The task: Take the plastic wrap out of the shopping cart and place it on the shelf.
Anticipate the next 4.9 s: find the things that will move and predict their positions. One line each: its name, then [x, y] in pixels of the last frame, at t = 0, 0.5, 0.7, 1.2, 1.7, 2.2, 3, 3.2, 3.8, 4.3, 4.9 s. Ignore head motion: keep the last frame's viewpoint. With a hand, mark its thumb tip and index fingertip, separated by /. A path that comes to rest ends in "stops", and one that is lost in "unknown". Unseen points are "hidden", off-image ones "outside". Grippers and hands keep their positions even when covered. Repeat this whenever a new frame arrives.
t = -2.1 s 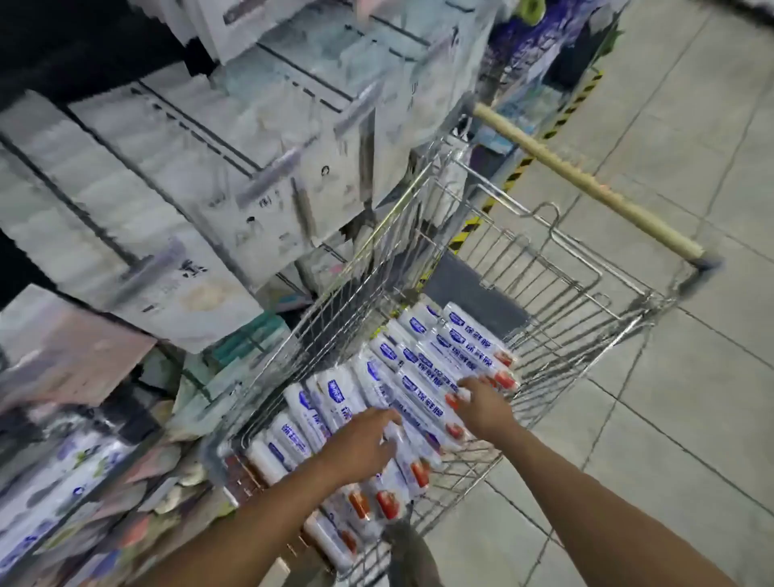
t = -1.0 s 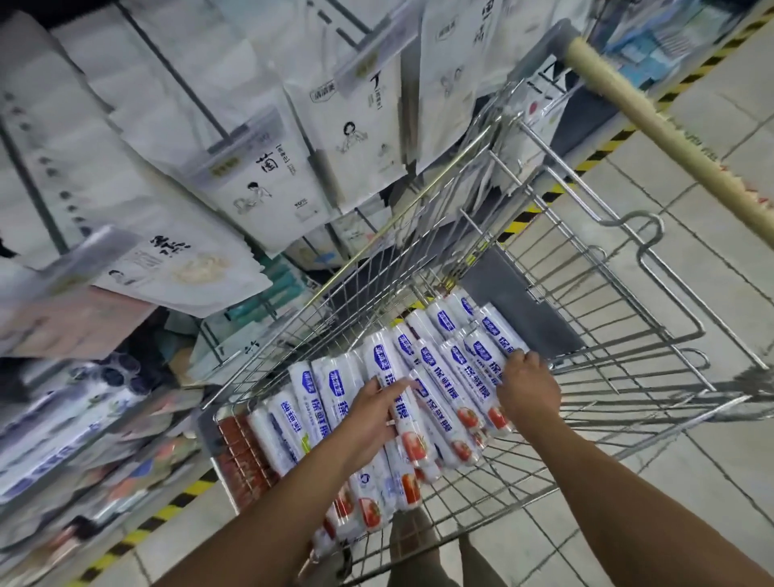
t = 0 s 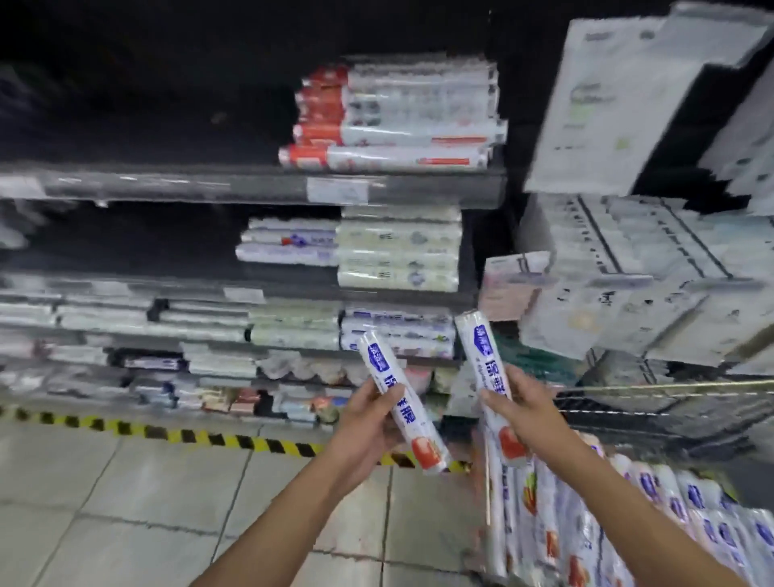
white plastic wrap roll with tomato print: [491, 384] [21, 382] outside outside outside [50, 241] [69, 210] [57, 208] stops
white plastic wrap roll with tomato print: [404, 402] outside outside outside outside outside outside outside [59, 217] [71, 216] [68, 221]
left hand: [404, 394]/[405, 387] outside outside outside outside outside outside outside [21, 260]/[33, 257] stops
right hand: [480, 396]/[481, 380] [11, 392]/[24, 355] outside outside outside [52, 252]/[61, 235] [72, 210]/[77, 199] [4, 227]/[11, 222] [78, 223]/[80, 210] [85, 222]/[92, 198] [87, 229]/[103, 214]

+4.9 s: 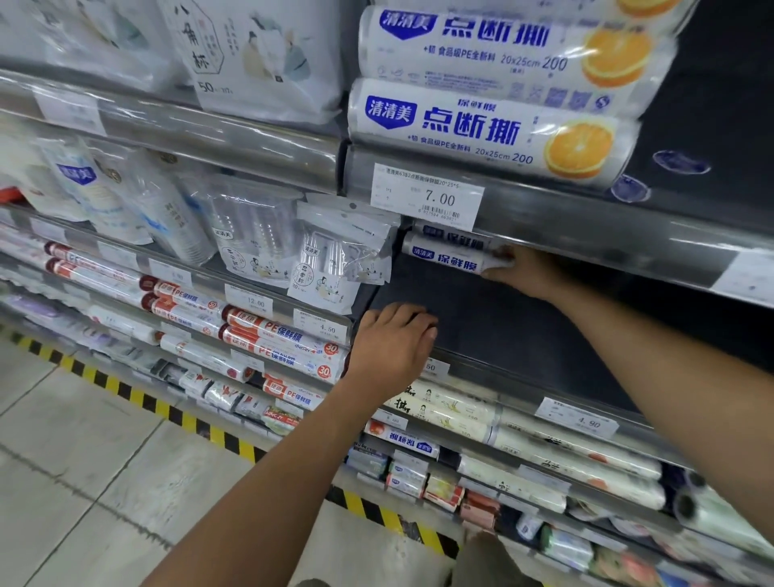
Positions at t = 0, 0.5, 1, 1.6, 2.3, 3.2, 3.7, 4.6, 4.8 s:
left hand: [427, 328]/[427, 321] [414, 377]/[422, 345] outside/[473, 558] outside unknown
right hand: [482, 278]/[493, 254] [498, 355]/[505, 331] outside unknown

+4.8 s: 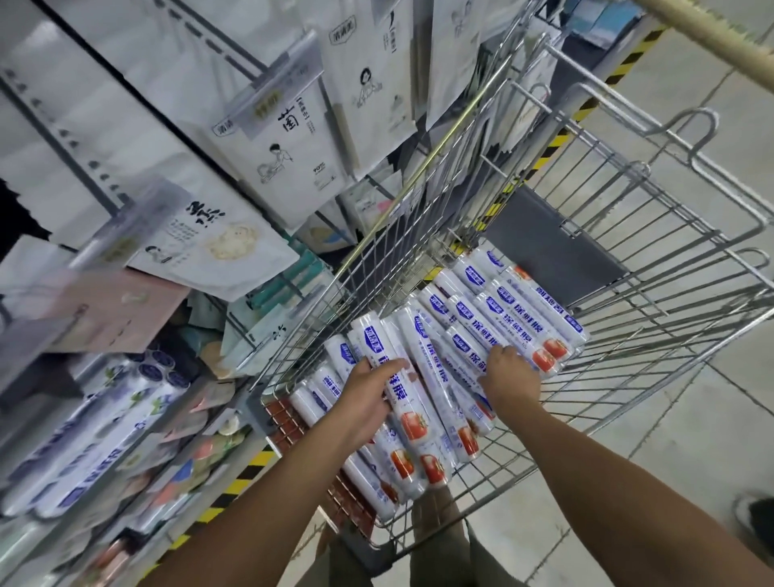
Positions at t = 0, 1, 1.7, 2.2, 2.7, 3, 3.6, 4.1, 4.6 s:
white plastic wrap roll with tomato print: [478, 359] [440, 426] outside outside outside outside outside outside outside
white plastic wrap roll with tomato print: [394, 381] [317, 423] outside outside outside outside outside outside outside
left hand: [409, 364]/[394, 358] [295, 466]/[307, 421] outside outside outside outside outside outside outside
right hand: [486, 380]/[496, 357] [425, 440]/[430, 448] outside outside outside outside outside outside outside

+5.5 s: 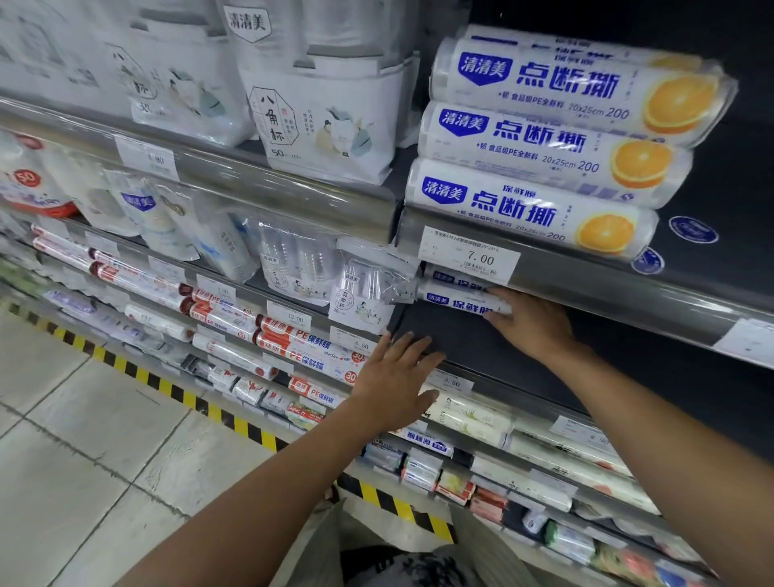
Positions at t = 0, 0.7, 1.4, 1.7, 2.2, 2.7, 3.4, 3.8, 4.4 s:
white plastic wrap roll with tomato print: [464, 301] [473, 308] [488, 314] stops
left hand: [435, 388]/[440, 347] [439, 420]/[445, 365] outside outside unknown
right hand: [488, 313]/[492, 286] [505, 349]/[509, 326] outside outside unknown

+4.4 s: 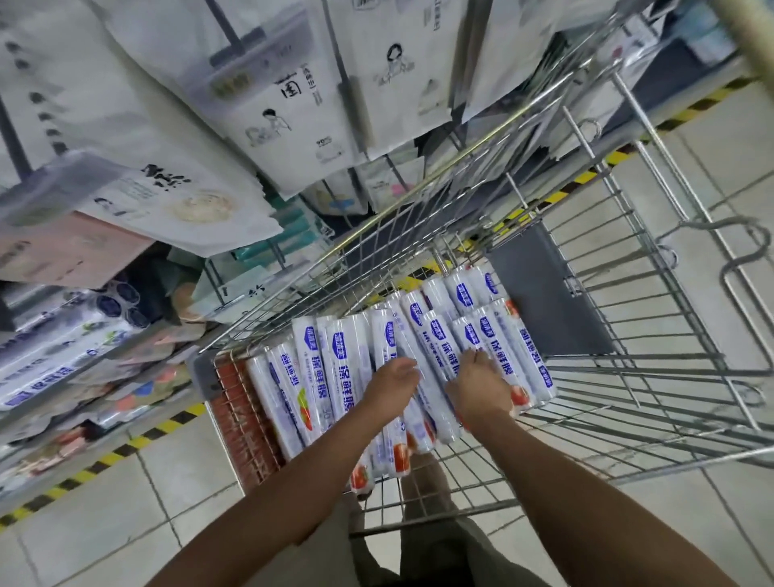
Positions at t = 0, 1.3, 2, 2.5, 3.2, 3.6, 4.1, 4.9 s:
white plastic wrap roll with tomato print: [452, 366] [438, 379] outside outside outside outside outside outside
white plastic wrap roll with tomato print: [391, 385] [347, 391] outside outside outside outside outside outside
left hand: [418, 370]/[417, 362] [361, 378]/[336, 369] outside outside outside outside outside outside
right hand: [453, 380]/[469, 358] [431, 395]/[443, 377] outside outside outside outside outside outside

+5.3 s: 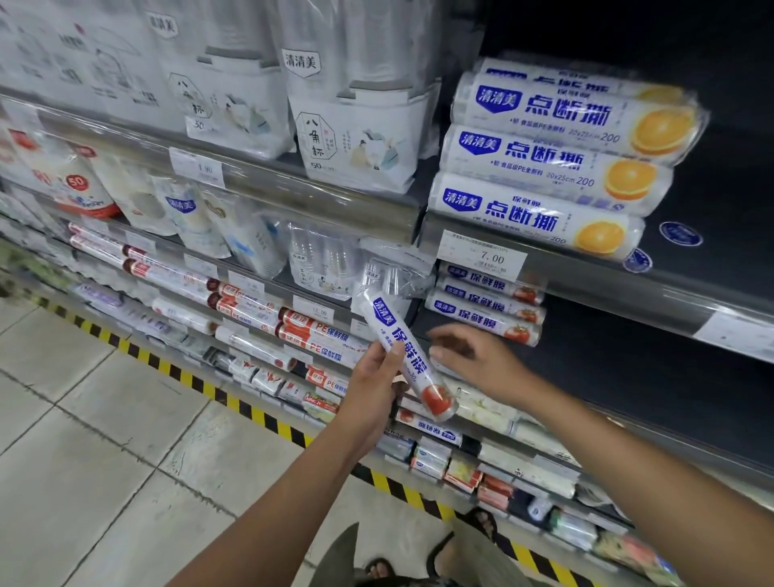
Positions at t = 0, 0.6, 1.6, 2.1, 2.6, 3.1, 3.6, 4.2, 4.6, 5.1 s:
white plastic wrap roll with tomato print: [408, 355] [466, 322] [473, 343] [477, 341] [476, 336] [477, 334] [479, 342] [479, 344] [483, 346] [490, 350]
left hand: [401, 347]/[413, 342] [438, 391]/[433, 338] [448, 422]/[456, 370] [488, 393]/[494, 339] [463, 372]/[486, 325] [433, 345]/[457, 307] [434, 337]/[442, 291] [434, 332]/[436, 298] [438, 355]/[449, 324] [572, 552]/[583, 523]
right hand: [429, 354]/[427, 338] [485, 337]/[487, 316] [535, 408]/[535, 377] [605, 485]/[607, 446] [544, 403]/[555, 367] [517, 350]/[528, 330] [512, 356]/[526, 338] [516, 357]/[528, 343] [533, 375]/[557, 352] outside

